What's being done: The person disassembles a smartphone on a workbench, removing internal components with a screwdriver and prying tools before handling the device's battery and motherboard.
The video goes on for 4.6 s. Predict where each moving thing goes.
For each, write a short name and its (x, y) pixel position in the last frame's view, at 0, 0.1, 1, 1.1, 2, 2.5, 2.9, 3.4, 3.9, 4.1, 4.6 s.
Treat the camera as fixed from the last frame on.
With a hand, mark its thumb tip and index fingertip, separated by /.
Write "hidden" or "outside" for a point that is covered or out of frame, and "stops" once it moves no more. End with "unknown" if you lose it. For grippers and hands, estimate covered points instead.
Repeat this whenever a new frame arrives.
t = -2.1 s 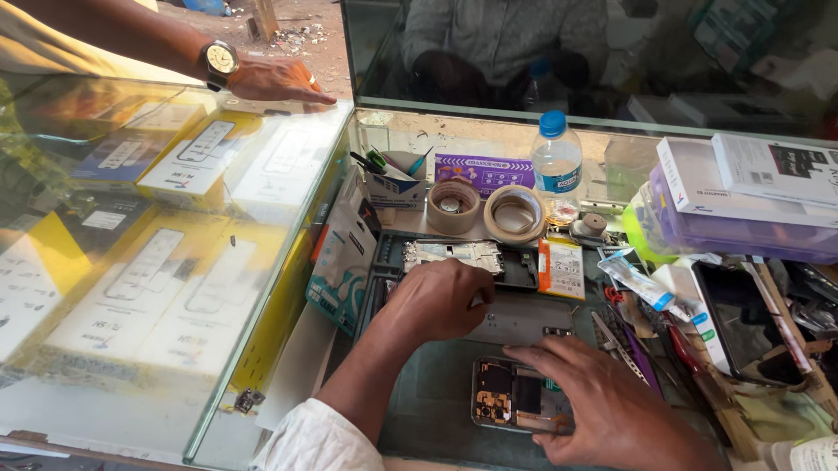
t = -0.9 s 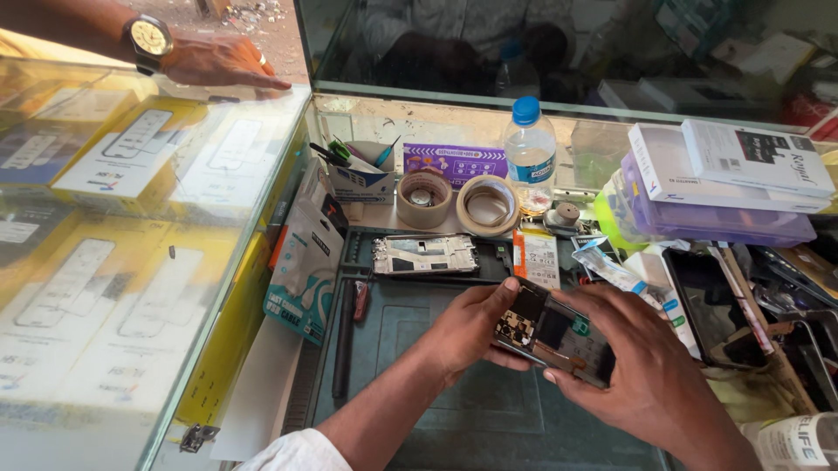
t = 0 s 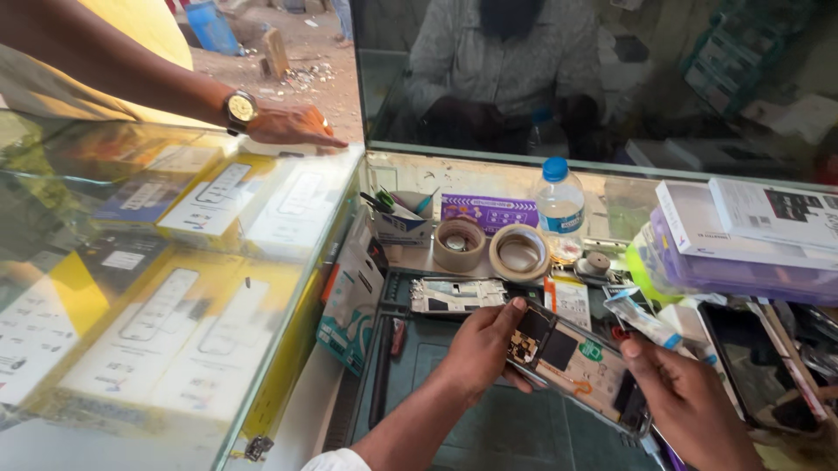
opened smartphone with exposed battery: (576, 366) (582, 369) (561, 372) (558, 366) (542, 332) (568, 335) (600, 366) (615, 378) (624, 390) (622, 387) (606, 379)
left hand: (520, 298)/(537, 326) (520, 299)/(537, 326) (520, 296)/(531, 324) (515, 295)/(527, 320) (490, 274)/(508, 293) (501, 279)/(520, 300) (526, 302)/(547, 327) (538, 307)/(563, 323) (545, 313)/(566, 335) (542, 312)/(567, 333) (534, 299)/(553, 321)
right hand: (629, 352)/(621, 349) (636, 350)/(618, 357) (634, 346)/(610, 369) (632, 351)/(616, 384) (602, 369)/(591, 399) (570, 366)/(563, 368) (547, 403)/(543, 408) (542, 398)/(543, 401) (534, 406)/(537, 394) (531, 402)/(535, 394) (578, 467)/(544, 397)

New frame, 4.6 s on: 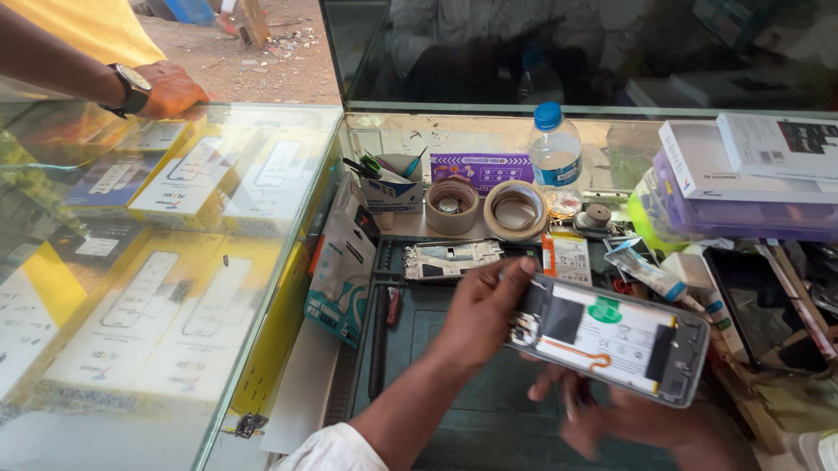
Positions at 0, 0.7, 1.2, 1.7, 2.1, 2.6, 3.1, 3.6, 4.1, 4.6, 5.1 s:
opened smartphone with exposed battery: (606, 338) (588, 381) (583, 364) (567, 336) (560, 325) (555, 318) (560, 306) (554, 310) (538, 403) (543, 401) (549, 407)
silver precision screwdriver: (658, 395) (658, 395) (658, 395) (658, 395) (658, 395) (658, 395) (658, 395) hidden hidden hidden (644, 359)
left hand: (530, 260)/(552, 282) (567, 312)/(558, 323) (560, 294)/(554, 310) (535, 265)/(540, 279) (521, 254)/(524, 278) (493, 233)/(500, 274) (499, 237)/(513, 269) (509, 248)/(523, 279) (517, 255)/(516, 276) (514, 265)/(500, 265) (500, 271)/(482, 270)
right hand: (578, 426)/(544, 358) (596, 342)/(584, 361) (610, 334)/(606, 356) (620, 322)/(602, 349) (634, 318)/(612, 338) (636, 321)/(609, 323) (647, 306)/(620, 303) (561, 363)/(591, 272) (580, 447)/(554, 361) (578, 465)/(557, 365) (637, 377)/(670, 378)

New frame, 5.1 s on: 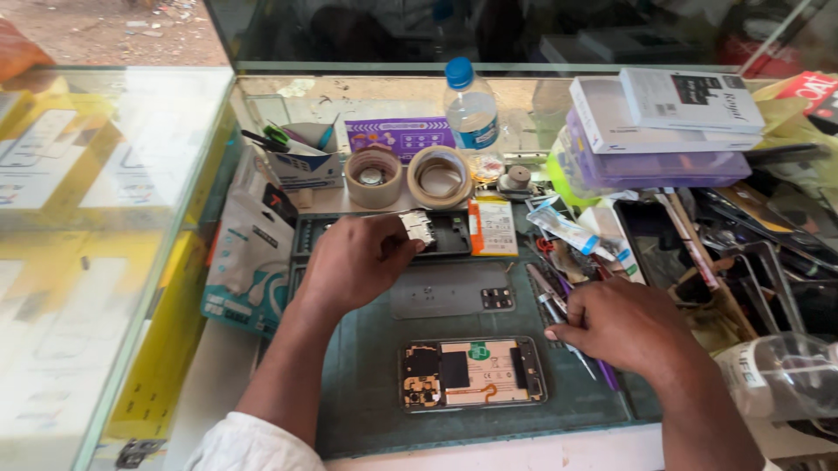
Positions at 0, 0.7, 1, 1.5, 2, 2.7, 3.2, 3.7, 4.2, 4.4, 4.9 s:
silver precision screwdriver: (559, 321) (529, 271) (510, 272) (499, 280) (512, 278) (521, 276) (519, 276) (523, 274) (519, 279) (519, 282) (516, 289)
left hand: (416, 247)/(398, 247) (388, 290)/(385, 279) (382, 299)/(387, 279) (386, 303)/(386, 277) (433, 291)/(440, 286) (456, 294)/(457, 286) (454, 289)/(459, 280) (455, 288)/(458, 277) (456, 299)/(461, 290) (457, 304)/(465, 294) (435, 327)/(424, 309)
right hand: (554, 338)/(584, 333) (524, 283)/(534, 253) (507, 284)/(517, 245) (498, 292)/(504, 267) (515, 290)/(531, 262) (521, 289)/(540, 264) (522, 288)/(539, 264) (524, 287)/(542, 263) (519, 290)/(537, 248) (512, 293)/(535, 243) (510, 300)/(538, 251)

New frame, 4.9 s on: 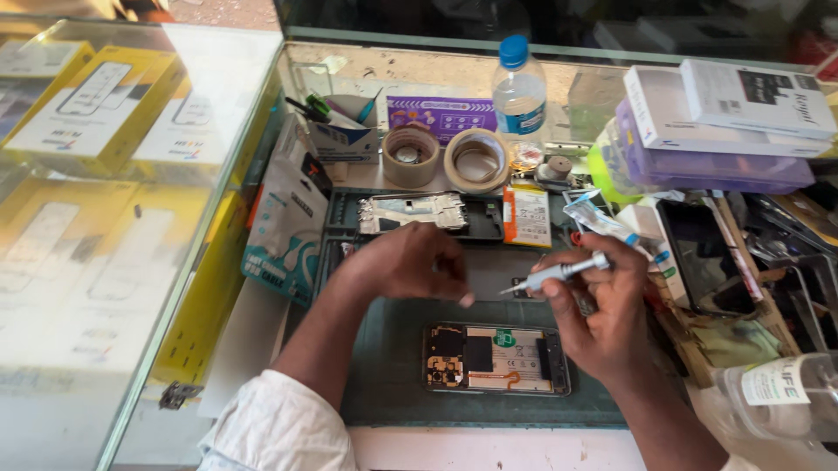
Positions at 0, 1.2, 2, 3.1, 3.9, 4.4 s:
silver precision screwdriver: (557, 273) (467, 339) (469, 348) (476, 340) (532, 277) (522, 281)
left hand: (464, 304)/(454, 286) (426, 334)/(417, 316) (426, 337)/(417, 318) (427, 338)/(418, 320) (424, 272)/(429, 264) (431, 279)/(435, 273)
right hand: (547, 284)/(584, 236) (466, 357)/(456, 304) (466, 363)/(453, 322) (469, 364)/(465, 308) (520, 292)/(542, 249) (511, 294)/(528, 251)

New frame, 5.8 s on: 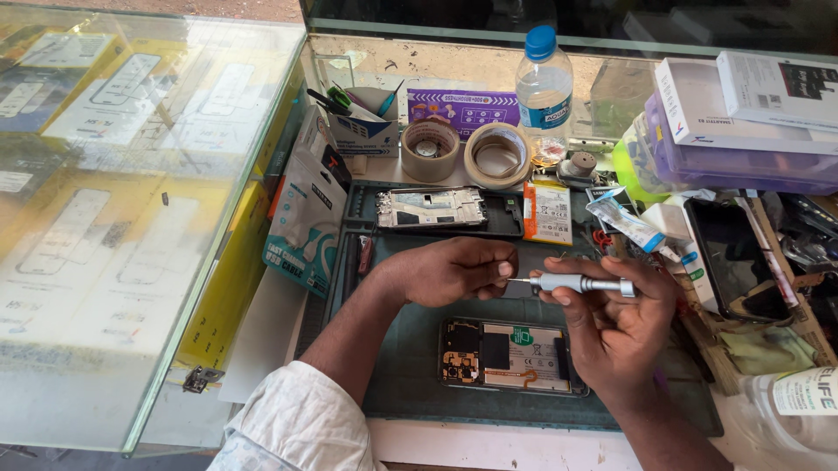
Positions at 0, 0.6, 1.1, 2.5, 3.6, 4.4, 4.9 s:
silver precision screwdriver: (572, 283) (574, 279) (573, 281) (625, 332) (620, 343) (612, 350) (618, 355)
left hand: (513, 268)/(499, 288) (511, 264)/(504, 280) (498, 240)/(495, 259) (512, 348)/(493, 319) (511, 346)/(492, 318) (506, 347)/(487, 320) (515, 309)/(491, 292)
right hand: (564, 291)/(610, 256) (565, 289)/(609, 259) (563, 291)/(604, 260) (611, 345)/(620, 296) (600, 357)/(605, 311) (610, 376)/(616, 319) (608, 373)/(607, 323)

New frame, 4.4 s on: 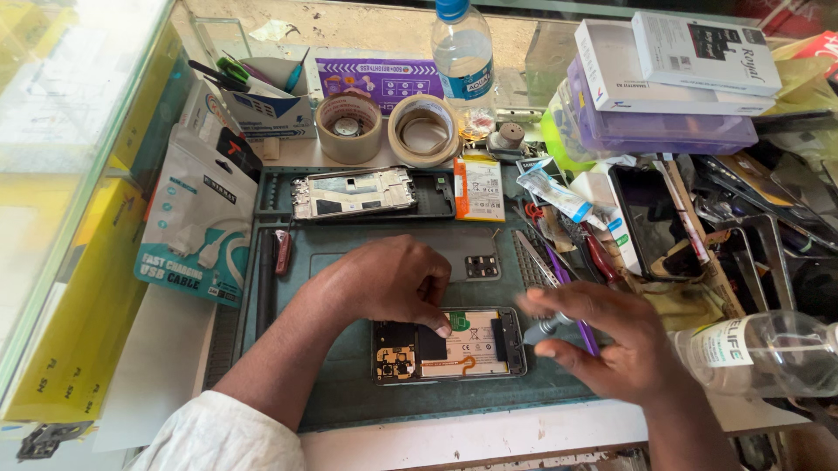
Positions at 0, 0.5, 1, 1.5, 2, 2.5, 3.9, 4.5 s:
silver precision screwdriver: (543, 330) (549, 335) (551, 330) (548, 326) (551, 325) (547, 324) (557, 312) (547, 310)
left hand: (439, 335)/(420, 308) (446, 295)/(422, 279) (395, 223)/(375, 214) (400, 232)/(385, 221) (402, 237)/(386, 226) (384, 249)/(390, 240) (470, 299)/(479, 307) (468, 302)/(478, 308)
right hand: (543, 356)/(545, 298) (541, 353)/(537, 303) (548, 356)/(545, 300) (528, 347)/(530, 292) (533, 345)/(543, 300) (535, 348)/(538, 298) (540, 328)/(577, 275) (533, 325)/(566, 280)

